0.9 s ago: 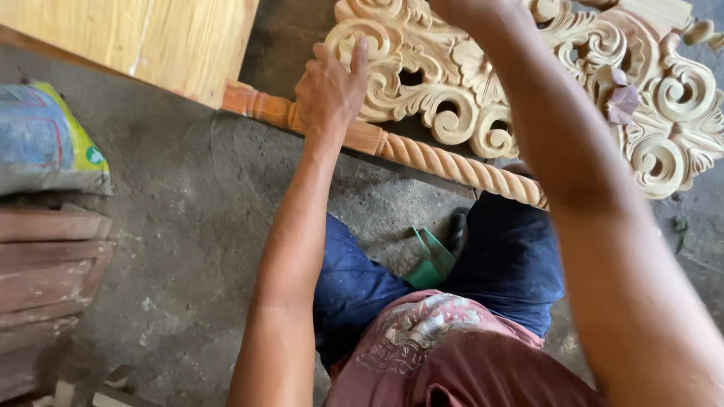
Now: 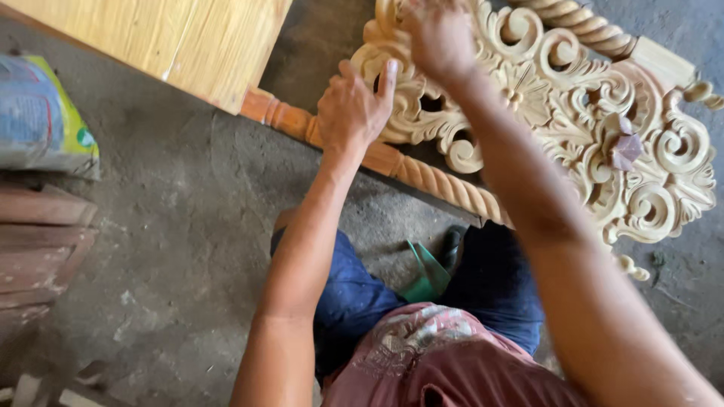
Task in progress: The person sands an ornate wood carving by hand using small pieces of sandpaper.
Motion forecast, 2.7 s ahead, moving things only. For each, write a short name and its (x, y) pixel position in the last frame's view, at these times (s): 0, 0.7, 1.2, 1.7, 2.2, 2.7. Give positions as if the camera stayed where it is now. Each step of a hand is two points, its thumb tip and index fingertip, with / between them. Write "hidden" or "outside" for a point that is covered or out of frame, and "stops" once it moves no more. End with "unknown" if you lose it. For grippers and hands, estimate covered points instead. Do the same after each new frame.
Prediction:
small folded sandpaper piece: hidden hidden outside (445, 64) (446, 186) (451, 177)
left hand: (393, 74)/(352, 87) (391, 77)/(354, 92) (399, 76)/(356, 87) (393, 72)/(356, 75) (451, 207)/(448, 181) (451, 172)/(451, 164)
right hand: (410, 43)/(401, 32) (419, 41)/(415, 30) (411, 13)/outside (457, 61)/(448, 61) (462, 213)/(472, 210) (452, 193)/(455, 189)

